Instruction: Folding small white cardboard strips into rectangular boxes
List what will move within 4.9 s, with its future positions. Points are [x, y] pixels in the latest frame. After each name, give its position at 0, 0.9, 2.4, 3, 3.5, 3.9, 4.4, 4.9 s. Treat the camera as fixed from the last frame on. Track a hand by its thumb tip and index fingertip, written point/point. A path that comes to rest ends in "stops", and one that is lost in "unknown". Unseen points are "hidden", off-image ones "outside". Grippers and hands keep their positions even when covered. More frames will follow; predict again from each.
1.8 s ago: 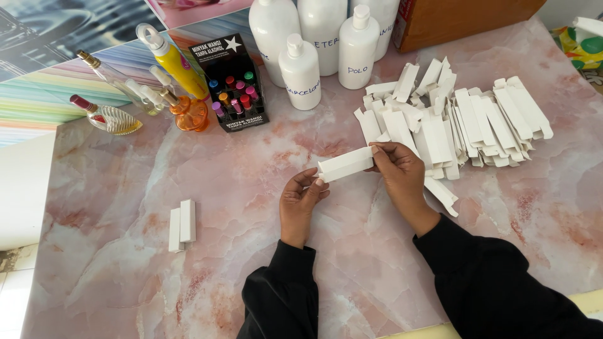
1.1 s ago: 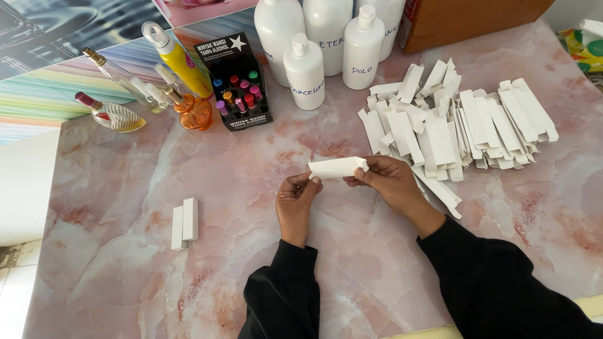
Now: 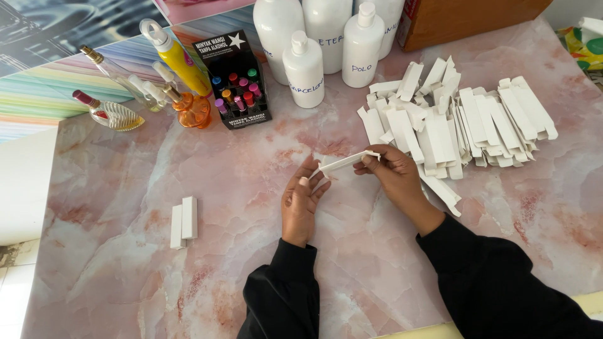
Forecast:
small white cardboard box: [344, 162] [351, 181] [343, 181] [352, 172] [357, 176] [359, 172] [352, 173] [356, 162]
left hand: [306, 177]/[310, 159] [346, 194]/[342, 188] [336, 193]/[330, 190] [343, 190]/[340, 179] [348, 189]/[347, 179] [342, 188]/[343, 180] [343, 187]/[336, 172] [316, 176]/[319, 164]
right hand: [364, 158]/[362, 152] [350, 182]/[356, 150] [347, 183]/[354, 181] [347, 173]/[347, 163] [358, 165]/[361, 165] [374, 146]/[370, 152] [358, 163]/[353, 143] [353, 170]/[356, 161]

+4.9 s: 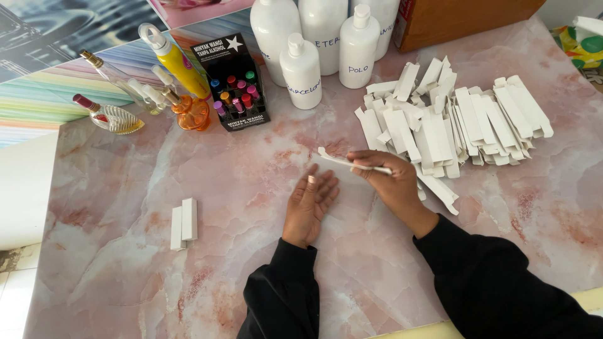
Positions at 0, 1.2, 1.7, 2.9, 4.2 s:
small white cardboard box: [353, 163] [338, 183] [323, 177] [337, 185] [336, 186]
left hand: [314, 177]/[317, 165] [343, 190]/[329, 168] [327, 183]/[313, 173] [339, 192]/[311, 160] [331, 183]/[329, 170]
right hand: [350, 170]/[353, 161] [336, 195]/[337, 173] [334, 193]/[336, 163] [343, 186]/[335, 176] [339, 193]/[344, 183]

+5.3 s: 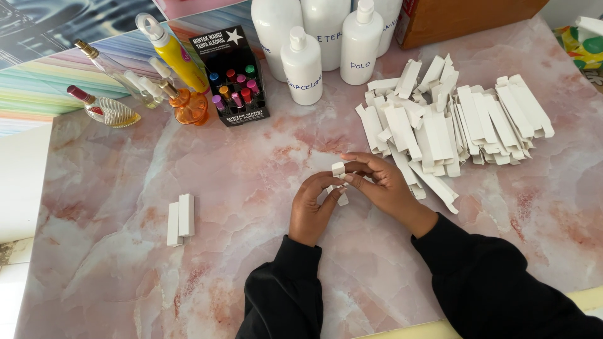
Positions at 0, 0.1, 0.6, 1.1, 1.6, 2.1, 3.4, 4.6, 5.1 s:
left hand: [343, 187]/[341, 179] [344, 189]/[334, 176] [344, 189]/[336, 173] [346, 188]/[336, 172] [347, 190]/[338, 173] [338, 183]/[335, 171] [353, 196]/[334, 170] [337, 189]/[331, 165] [337, 188]/[339, 168]
right hand: [346, 177]/[342, 156] [346, 176]/[342, 158] [342, 184]/[343, 177] [343, 184]/[342, 177] [343, 184]/[343, 178] [347, 189]/[342, 185] [348, 168]/[351, 153] [343, 191]/[337, 169] [338, 197]/[335, 177]

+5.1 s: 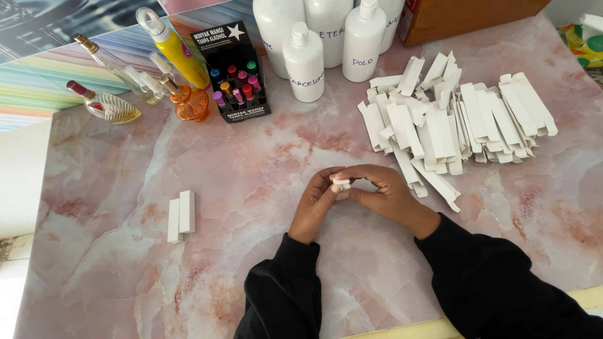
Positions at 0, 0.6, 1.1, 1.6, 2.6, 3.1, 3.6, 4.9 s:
small white cardboard box: [340, 185] [333, 182] [333, 182] [330, 178] [351, 162] [340, 168] [290, 190] [201, 212]
left hand: [339, 185]/[341, 165] [342, 182]/[341, 166] [343, 183]/[342, 169] [337, 182]/[336, 168] [348, 185]/[340, 165] [337, 184]/[333, 160] [296, 219]/[301, 210] [208, 227]/[188, 208]
right hand: [339, 194]/[337, 173] [344, 184]/[346, 172] [348, 183]/[349, 176] [342, 189]/[342, 182] [359, 154]/[365, 139] [341, 181]/[355, 135] [288, 187]/[284, 172] [199, 207]/[190, 195]

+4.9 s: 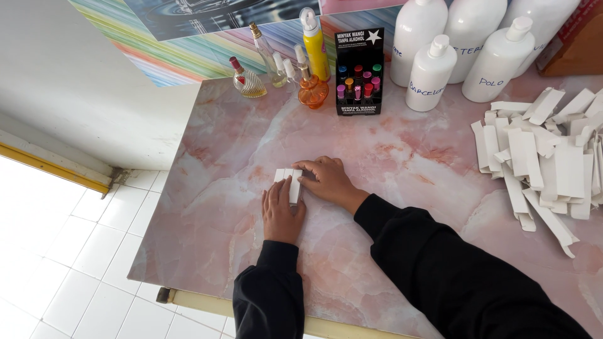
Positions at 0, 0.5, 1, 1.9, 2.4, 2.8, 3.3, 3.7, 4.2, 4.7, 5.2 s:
flat white cardboard box blank: hidden hidden hidden hidden outside [594, 192] [447, 204] [463, 186] [456, 189] [460, 192] [445, 199]
left hand: [300, 200]/[290, 178] [304, 200]/[289, 179] [427, 215]/[436, 202] outside outside/[600, 190] [556, 191]/[542, 172] [449, 204]/[445, 198] [434, 189]/[431, 175] [434, 196]/[427, 175] [440, 205]/[433, 187] [427, 197]/[422, 190]
right hand: [300, 179]/[294, 167] [307, 181]/[308, 158] [441, 225]/[442, 204] outside outside outside [449, 203]/[447, 185] [477, 183]/[479, 181] [471, 190]/[478, 188] [475, 191]/[482, 190] [459, 205]/[460, 197]

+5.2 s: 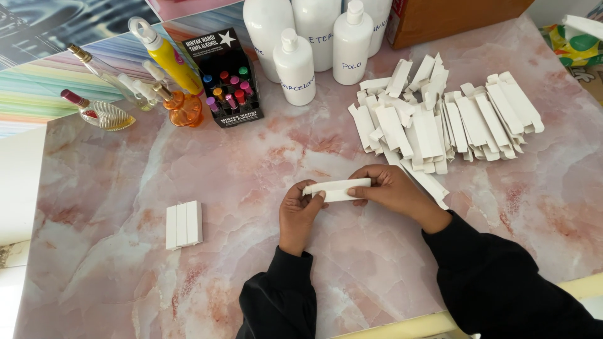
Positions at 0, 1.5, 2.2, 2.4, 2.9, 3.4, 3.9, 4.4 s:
flat white cardboard box blank: [338, 190] [336, 188] [339, 185] [340, 191] [342, 182] [343, 184] [333, 177] [335, 182]
left hand: [323, 193]/[318, 186] [328, 193]/[316, 174] [321, 188]/[317, 182] [321, 195]/[319, 189] [311, 185]/[302, 181] [317, 188]/[320, 177] [305, 182]/[305, 175] [311, 183]/[311, 176]
right hand: [350, 194]/[350, 185] [348, 180]/[347, 185] [356, 181]/[356, 161] [358, 179]/[357, 163] [360, 174]/[362, 160] [360, 172]/[363, 160] [370, 159]/[364, 160] [359, 180]/[361, 174]

